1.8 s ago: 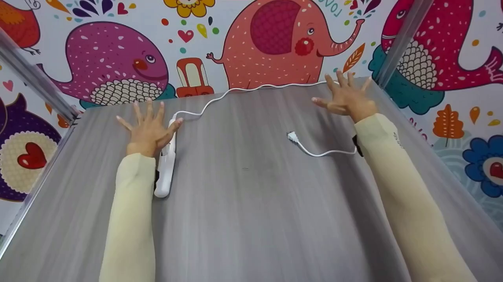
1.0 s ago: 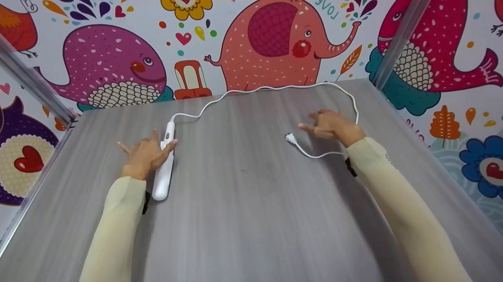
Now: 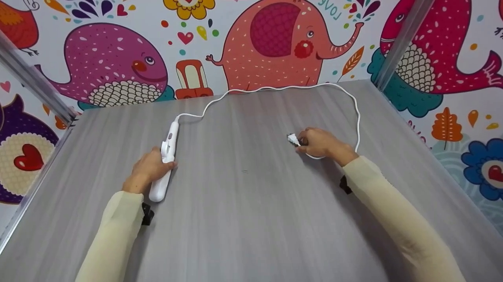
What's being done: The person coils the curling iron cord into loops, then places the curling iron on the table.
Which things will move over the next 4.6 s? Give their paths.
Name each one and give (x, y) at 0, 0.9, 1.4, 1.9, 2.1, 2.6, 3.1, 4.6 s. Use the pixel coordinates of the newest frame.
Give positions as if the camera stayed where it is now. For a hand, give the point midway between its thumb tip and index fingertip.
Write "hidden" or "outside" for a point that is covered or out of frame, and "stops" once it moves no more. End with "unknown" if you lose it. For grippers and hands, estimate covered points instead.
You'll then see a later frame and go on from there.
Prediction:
white curling iron with cord: (166, 161) (170, 164) (178, 167) (187, 169) (187, 169) (187, 167) (200, 163) (225, 166)
left hand: (169, 163) (170, 166) (179, 170) (189, 173) (192, 173) (193, 173) (207, 168) (231, 175)
right hand: (298, 152) (331, 143) (354, 138) (365, 136) (365, 135) (342, 128) (291, 137) (286, 158)

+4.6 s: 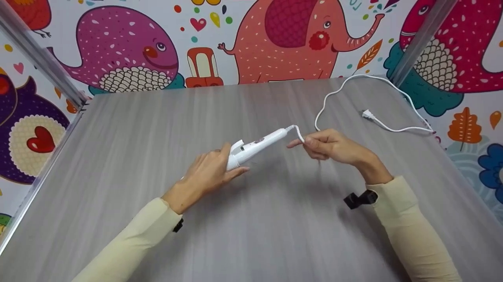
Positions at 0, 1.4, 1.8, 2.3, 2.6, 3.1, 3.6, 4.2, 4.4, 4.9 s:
white curling iron with cord: (235, 157) (243, 170) (237, 160) (243, 174) (248, 183) (242, 182) (233, 170) (236, 164) (239, 171) (246, 183)
left hand: (239, 167) (247, 176) (238, 167) (242, 181) (248, 189) (242, 185) (236, 175) (237, 172) (240, 178) (247, 187)
right hand: (297, 153) (285, 151) (280, 160) (294, 173) (294, 172) (300, 157) (283, 156) (283, 162) (292, 161) (286, 161)

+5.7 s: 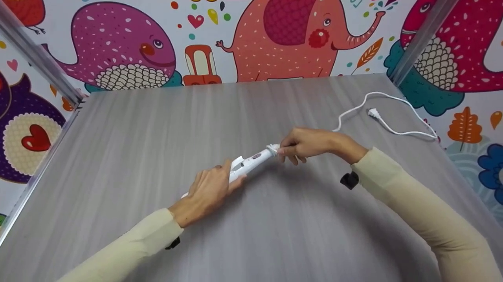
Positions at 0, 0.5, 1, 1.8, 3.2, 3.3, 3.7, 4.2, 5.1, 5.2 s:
white curling iron with cord: (234, 172) (236, 173) (234, 172) (247, 187) (233, 173) (232, 172) (233, 172) (241, 188) stops
left hand: (236, 177) (236, 179) (234, 180) (247, 192) (233, 180) (232, 179) (234, 180) (242, 195) (246, 193) (245, 190)
right hand: (281, 162) (283, 172) (281, 169) (284, 164) (274, 167) (274, 167) (274, 170) (288, 175) (275, 159) (271, 159)

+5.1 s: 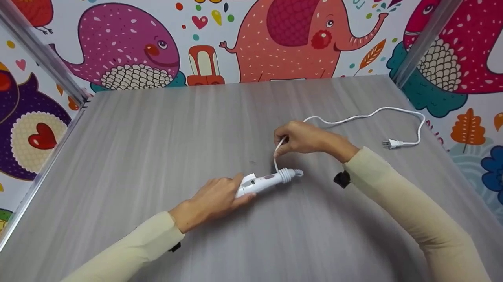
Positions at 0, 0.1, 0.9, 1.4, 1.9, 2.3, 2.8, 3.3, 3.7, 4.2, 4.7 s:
white curling iron with cord: (246, 189) (246, 186) (232, 170) (234, 175) (228, 167) (224, 163) (244, 191) (250, 196) (242, 181) (229, 172) (227, 170)
left hand: (247, 192) (246, 189) (231, 178) (233, 181) (229, 177) (226, 173) (245, 196) (248, 203) (241, 188) (226, 182) (225, 180)
right hand: (277, 159) (273, 158) (274, 165) (285, 174) (295, 174) (300, 162) (292, 155) (277, 149) (263, 142) (268, 164) (284, 185)

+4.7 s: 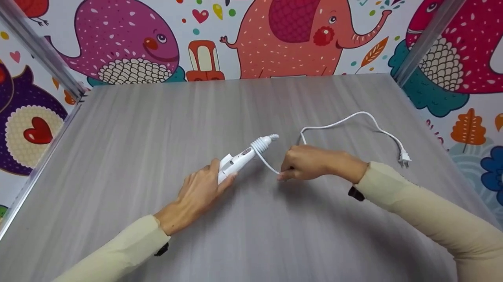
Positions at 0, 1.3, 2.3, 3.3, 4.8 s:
white curling iron with cord: (228, 168) (244, 191) (234, 173) (237, 180) (240, 177)
left hand: (225, 177) (242, 197) (230, 181) (235, 188) (237, 185)
right hand: (285, 184) (270, 156) (277, 171) (279, 165) (261, 147)

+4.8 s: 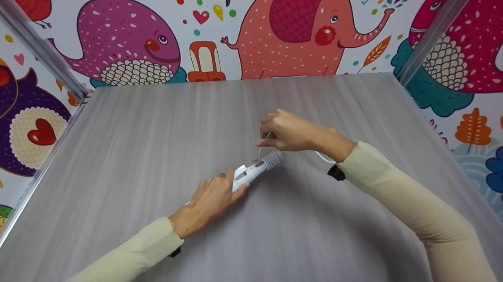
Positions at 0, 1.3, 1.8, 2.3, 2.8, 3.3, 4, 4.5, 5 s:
white curling iron with cord: (240, 178) (229, 172) (233, 179) (240, 184) (247, 193) (249, 197) (236, 180) (230, 173) (228, 171)
left hand: (238, 186) (228, 181) (233, 187) (238, 193) (246, 200) (248, 202) (233, 186) (228, 182) (229, 182)
right hand: (261, 148) (272, 177) (273, 173) (277, 163) (279, 150) (263, 150) (270, 164) (281, 177) (284, 179)

